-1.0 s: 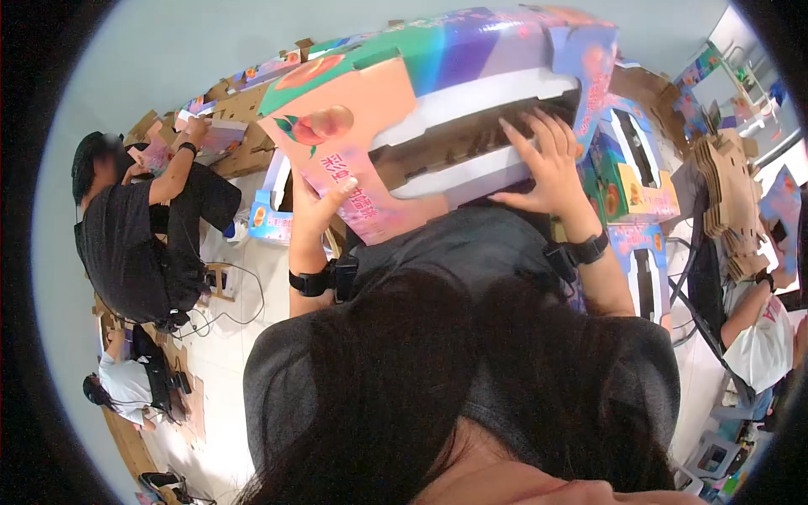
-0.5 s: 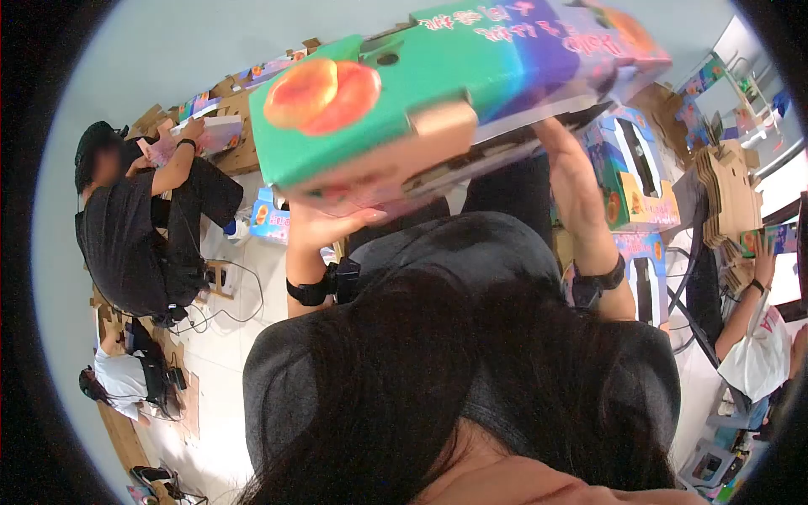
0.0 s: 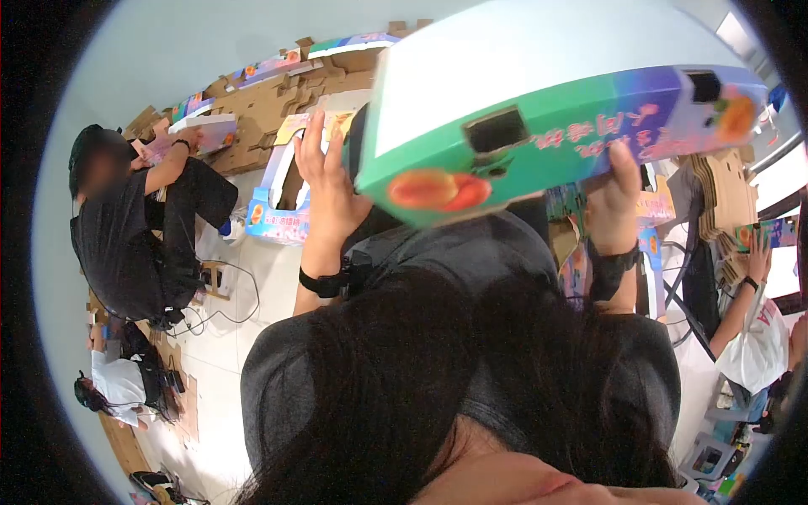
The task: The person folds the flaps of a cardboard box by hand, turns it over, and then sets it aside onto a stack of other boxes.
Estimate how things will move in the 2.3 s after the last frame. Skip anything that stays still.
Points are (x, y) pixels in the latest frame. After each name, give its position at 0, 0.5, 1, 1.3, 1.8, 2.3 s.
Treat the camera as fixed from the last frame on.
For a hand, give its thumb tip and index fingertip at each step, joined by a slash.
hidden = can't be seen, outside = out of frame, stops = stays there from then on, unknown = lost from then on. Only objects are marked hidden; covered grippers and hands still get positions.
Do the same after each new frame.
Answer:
colorful peach-print cardboard box: (555, 111) (728, 143) (693, 300) (680, 287) (657, 273) (641, 254)
left hand: (379, 170)/(339, 125) (375, 162)/(316, 113) (378, 153)/(321, 103) (376, 154)/(321, 106) (356, 152)/(311, 113) (332, 202)/(307, 169)
right hand: (614, 140)/(602, 103) (704, 183)/(759, 164) (677, 306)/(708, 286) (668, 298)/(685, 287) (638, 287)/(661, 278) (626, 226)/(642, 216)

